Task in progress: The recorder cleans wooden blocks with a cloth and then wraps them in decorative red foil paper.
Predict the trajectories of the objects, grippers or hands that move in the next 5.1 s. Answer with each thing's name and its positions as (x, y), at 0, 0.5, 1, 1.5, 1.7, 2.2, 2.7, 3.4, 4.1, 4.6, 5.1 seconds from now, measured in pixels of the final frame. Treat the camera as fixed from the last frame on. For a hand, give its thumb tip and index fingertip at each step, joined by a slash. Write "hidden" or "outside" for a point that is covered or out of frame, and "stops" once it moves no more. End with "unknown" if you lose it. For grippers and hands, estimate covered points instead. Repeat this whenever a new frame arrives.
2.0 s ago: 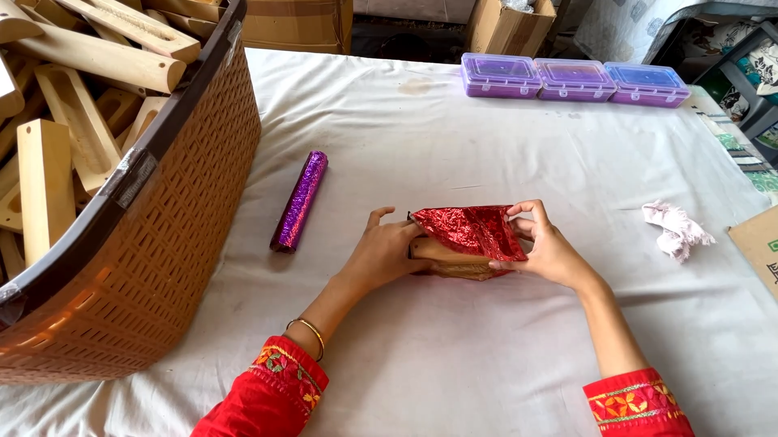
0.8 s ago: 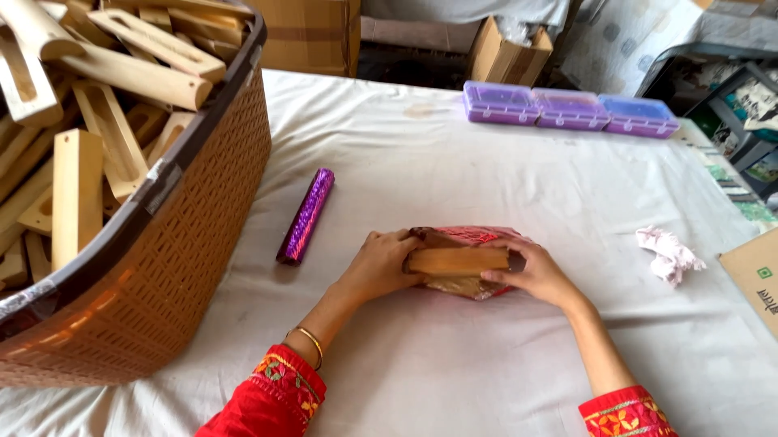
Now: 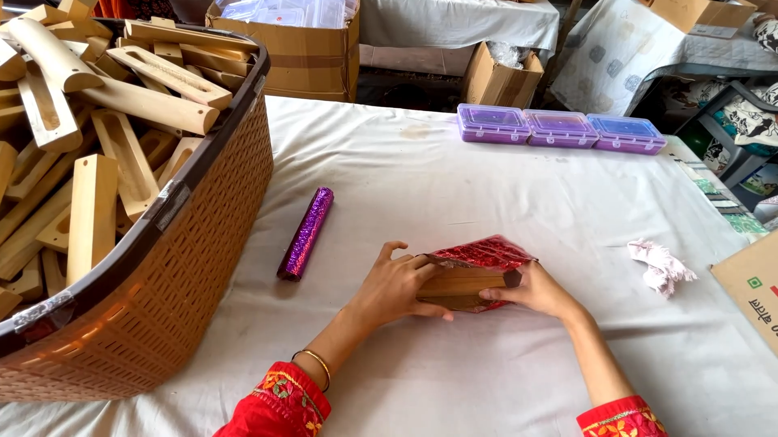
red foil wrapping paper: (478, 260) (476, 262) (477, 266) (478, 267) (481, 268) (479, 269) (472, 270) (463, 276) (470, 276) (466, 274) (460, 273)
left hand: (447, 314)/(438, 268) (420, 295)/(430, 262) (423, 297)/(428, 261) (433, 299)/(429, 262) (447, 328)/(439, 277) (439, 293)/(431, 289) (434, 279)/(425, 276) (434, 278)/(430, 262) (440, 291)/(435, 274) (432, 303)/(435, 276) (434, 289)/(425, 257)
right hand: (484, 298)/(481, 265) (487, 297)/(488, 260) (488, 296)/(490, 268) (488, 295)/(490, 271) (488, 298)/(490, 270) (490, 297)/(492, 270) (491, 291)/(489, 265) (483, 281)/(483, 274) (490, 279)/(482, 274) (491, 275)/(490, 254) (478, 287)/(482, 268)

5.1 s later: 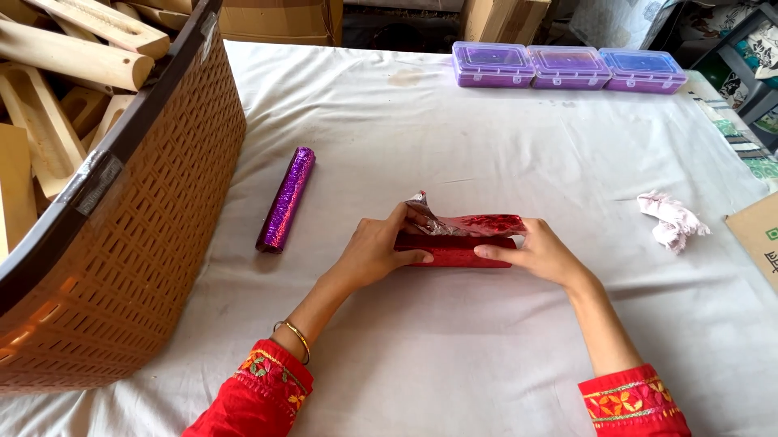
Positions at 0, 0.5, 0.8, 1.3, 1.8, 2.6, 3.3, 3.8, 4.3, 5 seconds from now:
left hand: (430, 258)/(420, 224) (426, 277)/(423, 236) (423, 275)/(418, 237) (423, 244)/(405, 217) (411, 237)/(420, 230) (403, 249)/(430, 232) (427, 253)/(434, 242) (418, 243)/(428, 235) (435, 260)/(432, 239) (431, 265)/(432, 231)
right hand: (478, 253)/(482, 232) (479, 242)/(478, 237) (479, 248)/(482, 242) (481, 278)/(487, 247) (481, 277)/(492, 236) (487, 259)/(475, 229) (490, 252)/(477, 232) (470, 263)/(466, 241) (477, 253)/(469, 241) (477, 265)/(473, 231)

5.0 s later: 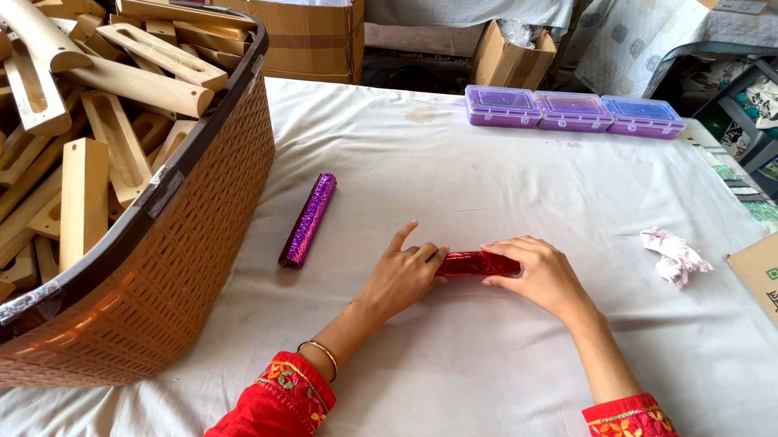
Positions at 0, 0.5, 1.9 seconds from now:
red foil wrapping paper: (470, 263) (468, 256) (338, 212)
left hand: (442, 281)/(445, 249) (441, 272)/(439, 240) (312, 230)/(315, 235)
right hand: (487, 282)/(483, 250) (490, 271)/(488, 243) (490, 258)/(488, 243)

